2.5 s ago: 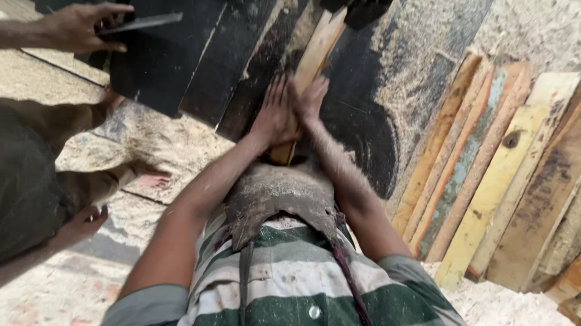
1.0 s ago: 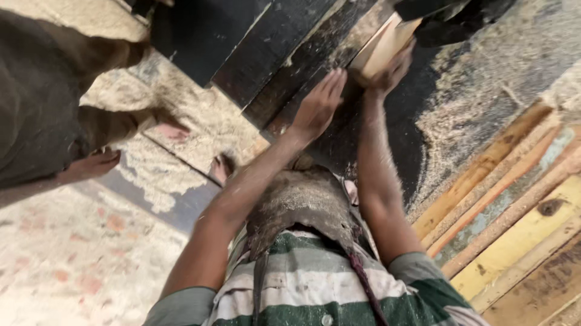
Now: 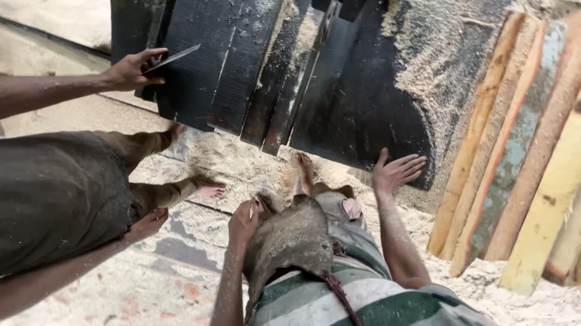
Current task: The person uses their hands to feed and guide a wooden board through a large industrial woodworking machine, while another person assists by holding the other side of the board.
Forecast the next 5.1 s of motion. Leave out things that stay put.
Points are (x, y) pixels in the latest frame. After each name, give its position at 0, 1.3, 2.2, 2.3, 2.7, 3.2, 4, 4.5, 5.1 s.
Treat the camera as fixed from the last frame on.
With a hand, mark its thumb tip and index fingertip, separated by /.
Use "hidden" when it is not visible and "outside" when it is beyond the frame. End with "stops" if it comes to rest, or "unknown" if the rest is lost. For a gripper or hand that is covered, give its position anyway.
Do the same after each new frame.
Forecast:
pale wooden board: hidden (309, 115) (325, 93) (323, 99) (319, 110) (347, 56) (367, 51) (387, 45) (411, 39)
left hand: (258, 208)/(253, 200) (276, 212)/(272, 208) (323, 151)/(306, 109) (310, 175)/(301, 136) (288, 170)/(298, 153) (318, 105)/(329, 79) (282, 195)/(280, 187) (271, 203)/(267, 195) (281, 207)/(277, 199)
right hand: (384, 146)/(418, 147) (274, 164)/(308, 150) (322, 84)/(341, 70) (320, 112)/(333, 97) (321, 152)/(320, 140) (354, 80)/(353, 69) (376, 86)/(375, 63) (386, 92)/(389, 78) (395, 97)/(408, 91)

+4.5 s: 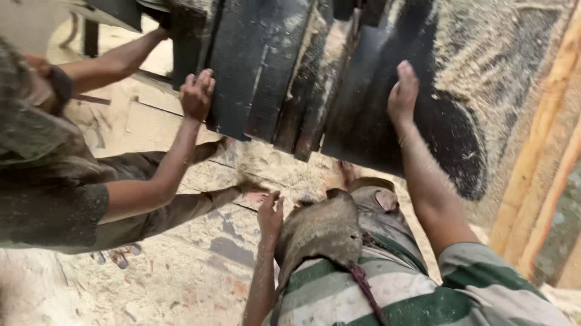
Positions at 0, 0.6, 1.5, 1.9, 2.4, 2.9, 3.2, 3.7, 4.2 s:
pale wooden board: (394, 25) (423, 14) (309, 129) (325, 94) (338, 58) (329, 70) (330, 73) (351, 22) (351, 16)
left hand: (283, 196)/(280, 189) (295, 201)/(292, 193) (292, 222)/(294, 221) (303, 195)/(299, 190) (328, 125)/(313, 96) (328, 144)/(311, 107) (303, 140)/(314, 122) (330, 72)/(337, 45) (322, 81)/(319, 74)
right hand: (400, 76)/(402, 60) (413, 81)/(429, 73) (285, 178)/(313, 160) (298, 148)/(318, 140) (322, 84)/(343, 74) (327, 97)/(332, 84) (331, 121)/(334, 111) (355, 47)/(364, 47) (383, 138)/(395, 121)

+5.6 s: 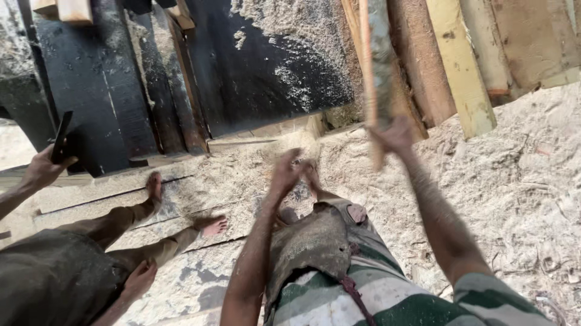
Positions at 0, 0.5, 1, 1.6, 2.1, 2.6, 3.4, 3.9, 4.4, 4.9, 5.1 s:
wood slab with grey-green bark: (378, 68) (273, 132) (164, 149) (156, 81) (148, 76) (137, 47) (161, 41) hidden hidden hidden hidden
thick orange-brown wood slab: (399, 86) (399, 86) (399, 86) (399, 86) (399, 86) (399, 86) (399, 86) (393, 86) (257, 128) (178, 186) (166, 177)
left hand: (304, 160)/(297, 150) (276, 237)/(275, 228) (240, 233)/(246, 237) (230, 169)/(238, 177) (233, 145)/(193, 138) (218, 116)/(185, 102) (202, 64)/(157, 53) (331, 129)/(319, 114) (249, 196)/(251, 191) (226, 267)/(228, 260) (215, 255)/(217, 248)
right hand: (367, 125)/(385, 121) (274, 162)/(291, 147) (193, 163)/(217, 138) (190, 84)/(208, 65) (188, 98)/(210, 71) (198, 90)/(212, 65) (363, 141)/(352, 151) (420, 144)/(406, 144) (282, 207)/(287, 196) (204, 226)/(216, 196) (191, 217)/(201, 187)

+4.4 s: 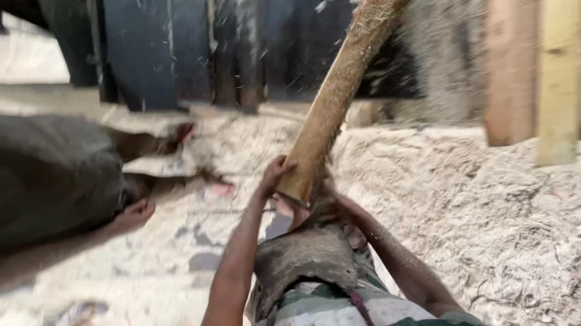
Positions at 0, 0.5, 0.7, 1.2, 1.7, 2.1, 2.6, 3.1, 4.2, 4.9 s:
thick orange-brown wood slab: (336, 95) (241, 130) (230, 118) (251, 46) (264, 10) outside outside outside hidden (328, 42)
left hand: (298, 162)/(294, 160) (249, 227)/(250, 222) (241, 213)/(240, 208) (257, 135)/(232, 111) (260, 30)/(233, 6) (255, 63)/(250, 36) (255, 15)/outside (225, 125)/(220, 112) (254, 210)/(249, 212) (274, 143)/(267, 137)
right hand: (326, 182)/(328, 174) (253, 177)/(270, 152) (240, 165)/(258, 139) (273, 90)/(283, 70) outside (282, 24)/(295, 9) outside outside unknown

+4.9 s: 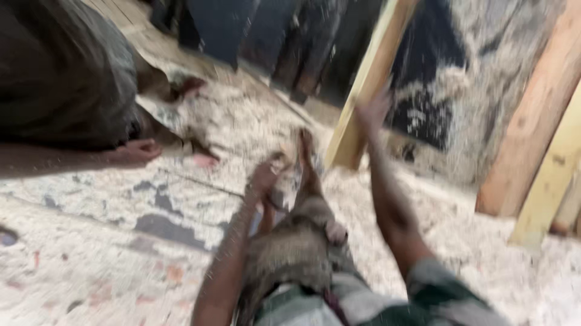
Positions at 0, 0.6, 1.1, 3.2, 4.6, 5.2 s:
thick orange-brown wood slab: (372, 81) (315, 107) (332, 46) hidden (302, 118) (324, 50)
left hand: (288, 156)/(281, 146) (275, 194)/(280, 182) (319, 143)/(293, 96) (293, 120)/(294, 110) (269, 207)/(271, 204) (308, 150)/(289, 111)
right hand: (349, 98)/(391, 81) (282, 158)/(320, 137) (297, 94)/(342, 73) outside (272, 165)/(308, 144) (293, 92)/(330, 76)

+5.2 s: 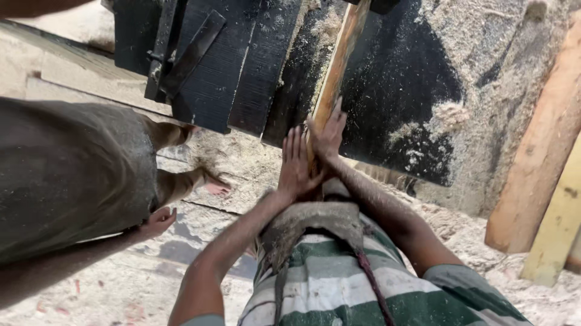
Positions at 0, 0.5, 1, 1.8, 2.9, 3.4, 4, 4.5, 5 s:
thick orange-brown wood slab: (336, 77) (342, 77) (345, 72) (379, 31) (379, 101) (321, 143) (317, 97) (343, 61) (336, 76)
left hand: (324, 172)/(304, 137) (344, 121)/(322, 85) (310, 143)/(320, 126) (349, 100)/(350, 83) (310, 196)/(306, 185) (298, 236)/(290, 227) (303, 191)/(292, 174) (340, 106)/(331, 64) (290, 186)/(280, 170)
right hand: (308, 117)/(343, 99) (332, 68)/(366, 56) (347, 121)/(348, 106) (400, 21)/(406, 10) (384, 111)/(408, 107) (294, 184)/(320, 168) (299, 136)/(324, 127) (337, 42)/(362, 43) (348, 100)/(345, 91)

